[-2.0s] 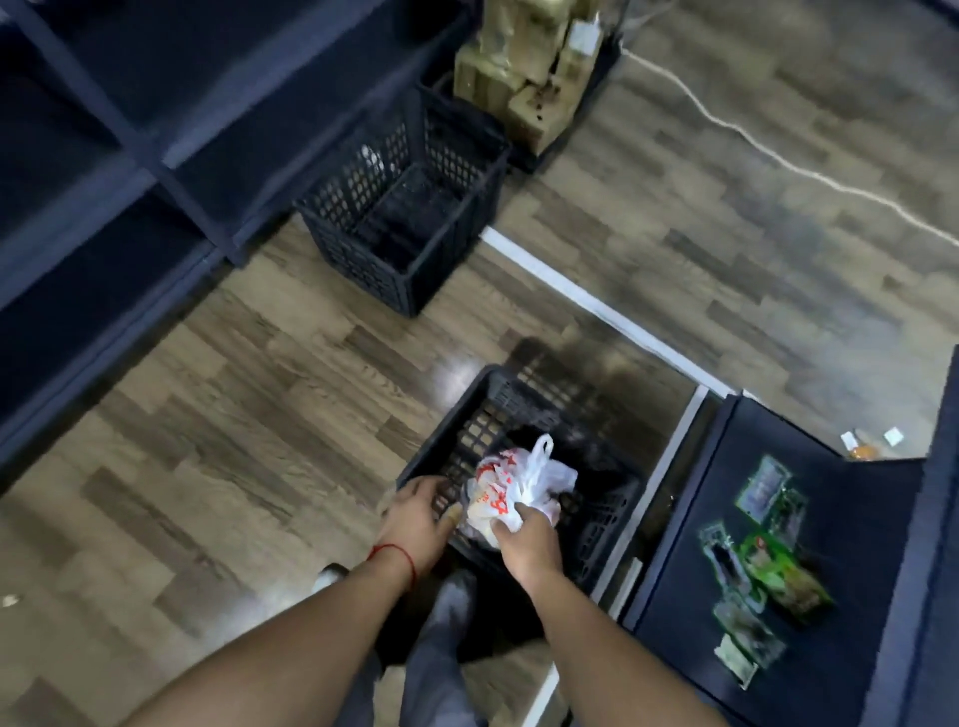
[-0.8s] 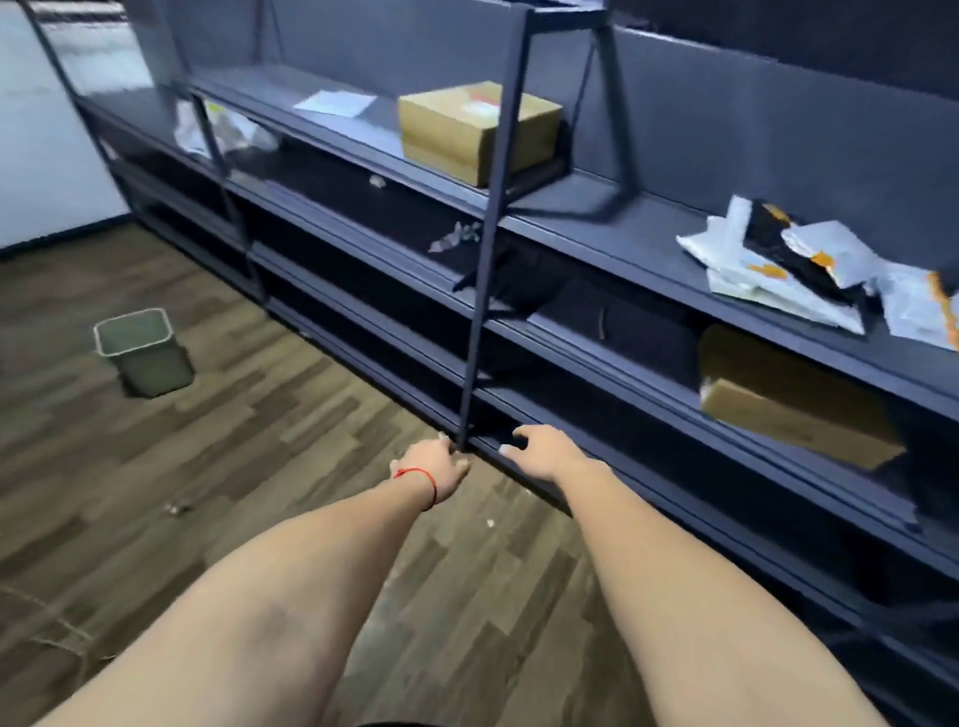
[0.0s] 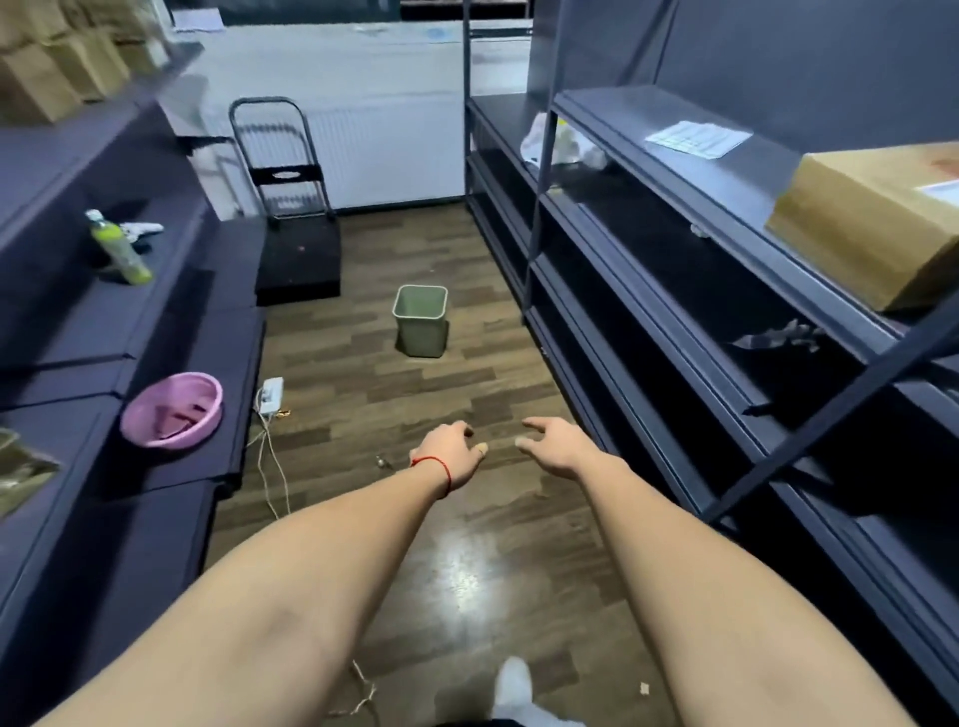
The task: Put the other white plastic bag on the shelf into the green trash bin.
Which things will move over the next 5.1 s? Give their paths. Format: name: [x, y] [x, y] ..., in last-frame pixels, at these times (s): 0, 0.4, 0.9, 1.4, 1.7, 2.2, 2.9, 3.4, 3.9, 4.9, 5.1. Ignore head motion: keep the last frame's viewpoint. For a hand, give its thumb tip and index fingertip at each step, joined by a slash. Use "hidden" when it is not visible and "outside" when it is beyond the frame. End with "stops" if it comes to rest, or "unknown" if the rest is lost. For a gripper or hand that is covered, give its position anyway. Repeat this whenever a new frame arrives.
white plastic bag with red and yellow print: [560, 142] [560, 142] [560, 142] [560, 142] [560, 142] [560, 142] [560, 142] [560, 142] [560, 142] [528, 138] [507, 138]
left hand: [485, 446]/[469, 434] [465, 352]/[447, 351] [423, 270]/[410, 274] [433, 227]/[422, 233] [436, 197]/[424, 202] [424, 189]/[414, 194] [404, 158]/[398, 163] [453, 142]/[449, 146] [480, 150]/[477, 152] [477, 136]/[478, 136] [456, 122]/[457, 129]
right hand: [517, 441]/[528, 421] [486, 349]/[494, 341] [452, 270]/[465, 273] [454, 225]/[464, 230] [459, 195]/[468, 200] [446, 182]/[455, 188] [423, 158]/[430, 165] [474, 146]/[484, 152] [511, 148]/[517, 150] [482, 129]/[482, 133] [459, 127]/[457, 129]

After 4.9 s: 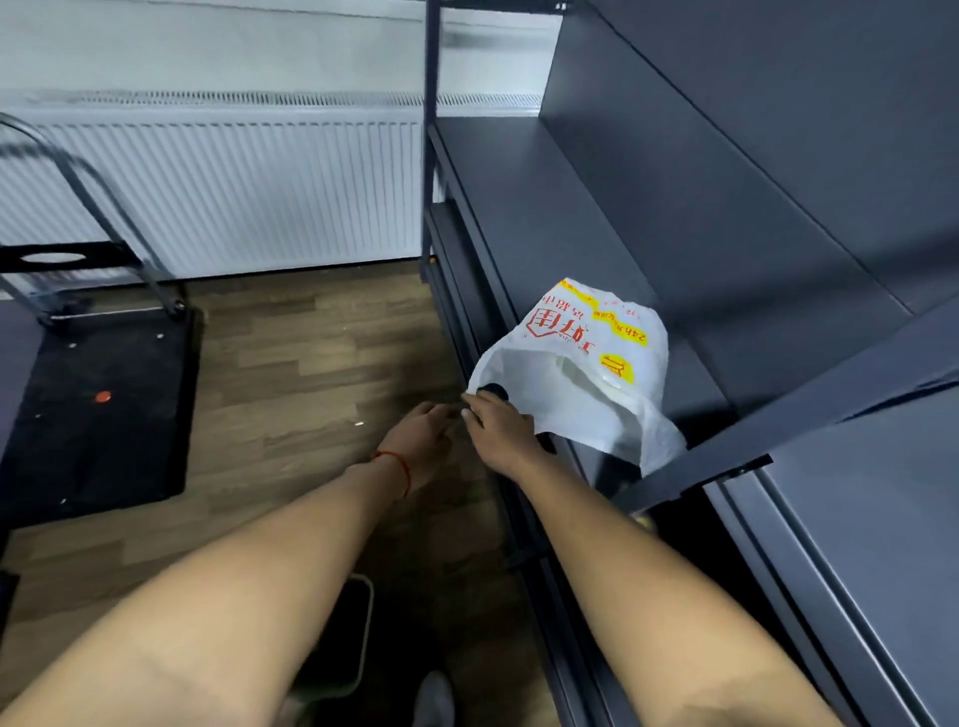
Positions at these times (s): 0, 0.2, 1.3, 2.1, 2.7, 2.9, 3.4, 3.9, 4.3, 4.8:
white plastic bag with red and yellow print: [577, 372] [528, 403] outside [245, 712] [277, 652] [278, 649] [299, 626] [303, 628] [300, 636] [309, 651]
left hand: [450, 431]/[455, 408] [387, 429]/[390, 434] [164, 601]/[165, 638] [190, 611]/[192, 630] [196, 613]/[214, 630] [208, 632]/[203, 646] [244, 646]/[221, 621] [315, 609]/[313, 582] [291, 639]/[279, 603] [296, 656]/[269, 621]
right hand: [466, 406]/[464, 391] [396, 444]/[391, 421] [182, 661]/[177, 680] [268, 656]/[272, 636] [275, 654]/[278, 647] [292, 647]/[297, 636] [295, 686]/[294, 652] [281, 688]/[291, 654] [312, 638]/[313, 628] [352, 669]/[347, 617]

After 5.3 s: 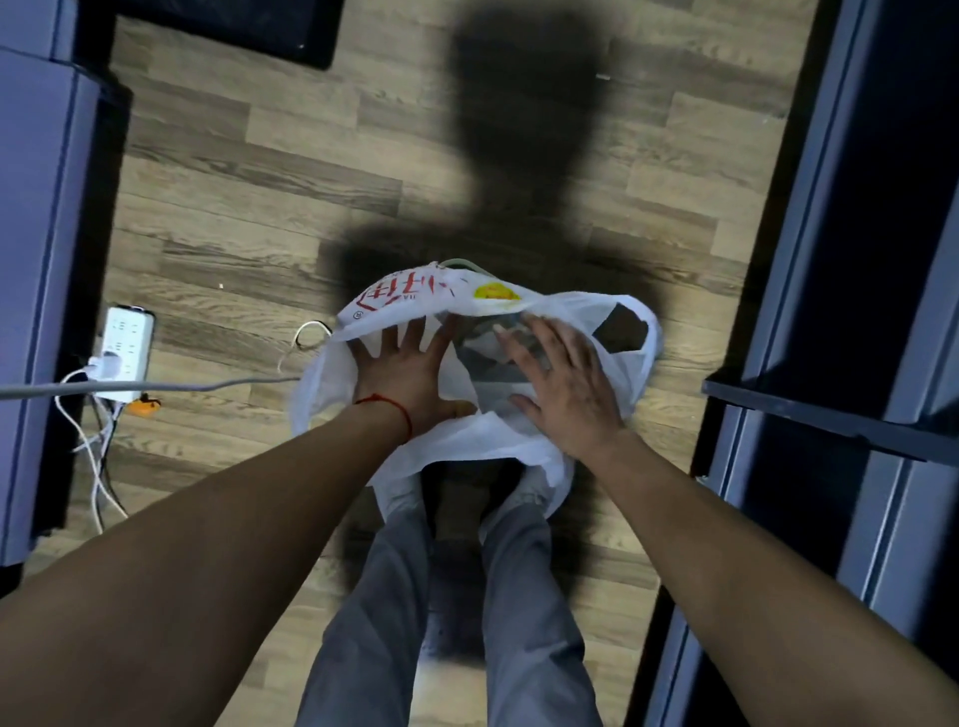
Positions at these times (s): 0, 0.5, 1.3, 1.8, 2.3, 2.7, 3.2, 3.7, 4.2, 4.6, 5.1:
white plastic bag with red and yellow print: [477, 375] [472, 359] [474, 329] [469, 323] [471, 334] [463, 348] [448, 358] [445, 373] [447, 353] stops
left hand: [476, 405]/[452, 308] [458, 411]/[442, 307] [469, 358]/[460, 256] [483, 322]/[457, 239] [455, 367]/[429, 272] [433, 412]/[416, 313] [437, 426]/[408, 334] [437, 452]/[394, 368] [438, 427]/[411, 336] [418, 403]/[410, 341] [437, 420]/[409, 345]
right hand: [514, 396]/[506, 324] [505, 397]/[522, 309] [501, 365]/[519, 281] [500, 353]/[517, 273] [506, 387]/[535, 297] [506, 388]/[545, 310] [498, 424]/[536, 326] [489, 447]/[515, 344] [492, 443]/[516, 338] [482, 450]/[531, 351] [481, 440]/[522, 361]

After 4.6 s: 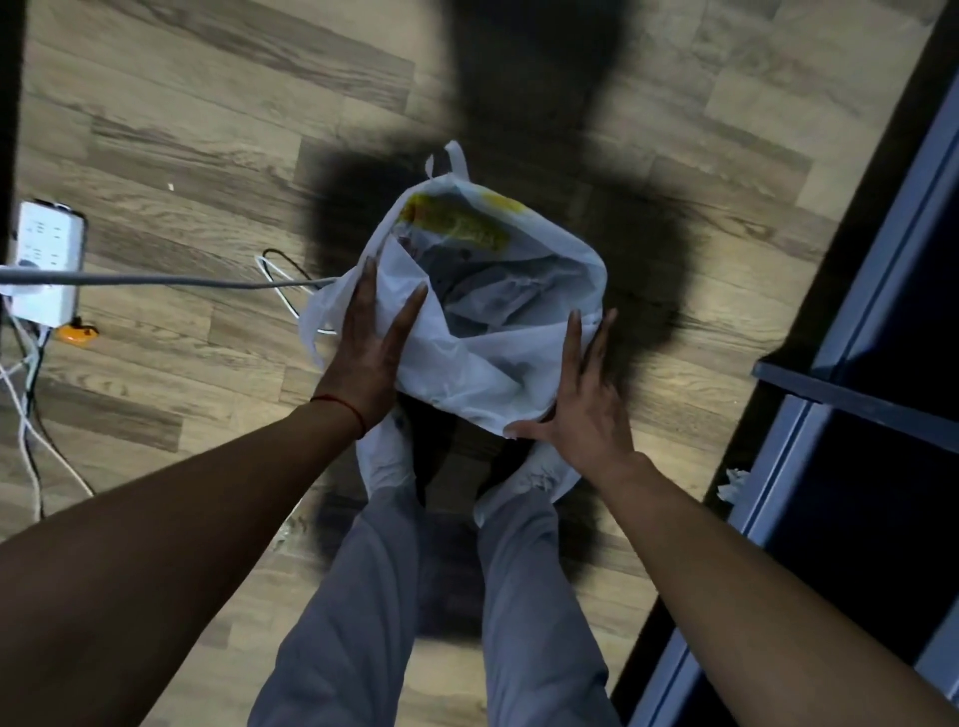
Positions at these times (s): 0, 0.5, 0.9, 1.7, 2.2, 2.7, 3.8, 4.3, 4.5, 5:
left hand: [417, 365]/[413, 281] [442, 392]/[411, 286] [434, 406]/[410, 286] [426, 407]/[404, 292] [439, 409]/[416, 296] [447, 408]/[420, 293] [447, 392]/[416, 291] [440, 381]/[415, 294] [447, 379]/[424, 294] [433, 378]/[425, 324]
right hand: [498, 434]/[577, 310] [497, 422]/[564, 322] [516, 416]/[555, 336] [532, 442]/[522, 376] [562, 393]/[592, 345] [555, 401]/[583, 340] [440, 338]/[442, 274] [466, 310]/[477, 274] unknown

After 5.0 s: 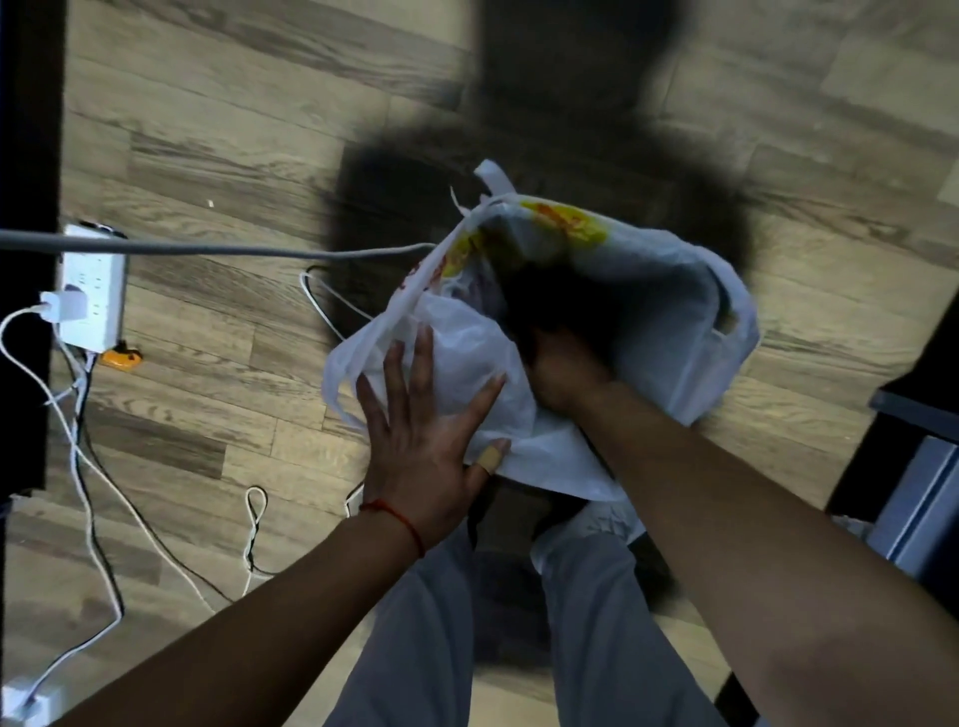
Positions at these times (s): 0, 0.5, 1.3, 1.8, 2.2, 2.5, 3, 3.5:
white plastic bag with red and yellow print: [539, 342] [550, 329] [553, 333] [551, 344] [559, 349] [554, 346] [554, 352] [540, 356]
left hand: [502, 433]/[492, 366] [497, 450]/[504, 416] [505, 415]/[474, 341] [503, 419]/[472, 337] [504, 421]/[473, 342] [518, 437]/[487, 342] [520, 469]/[494, 345] [535, 418]/[527, 299]
right hand: [508, 345]/[513, 331] [535, 353]/[550, 341] [537, 365]/[547, 352] [521, 369]/[531, 336] [516, 381]/[537, 348] [539, 406]/[547, 355] [573, 447]/[595, 375] [623, 332]/[697, 241]

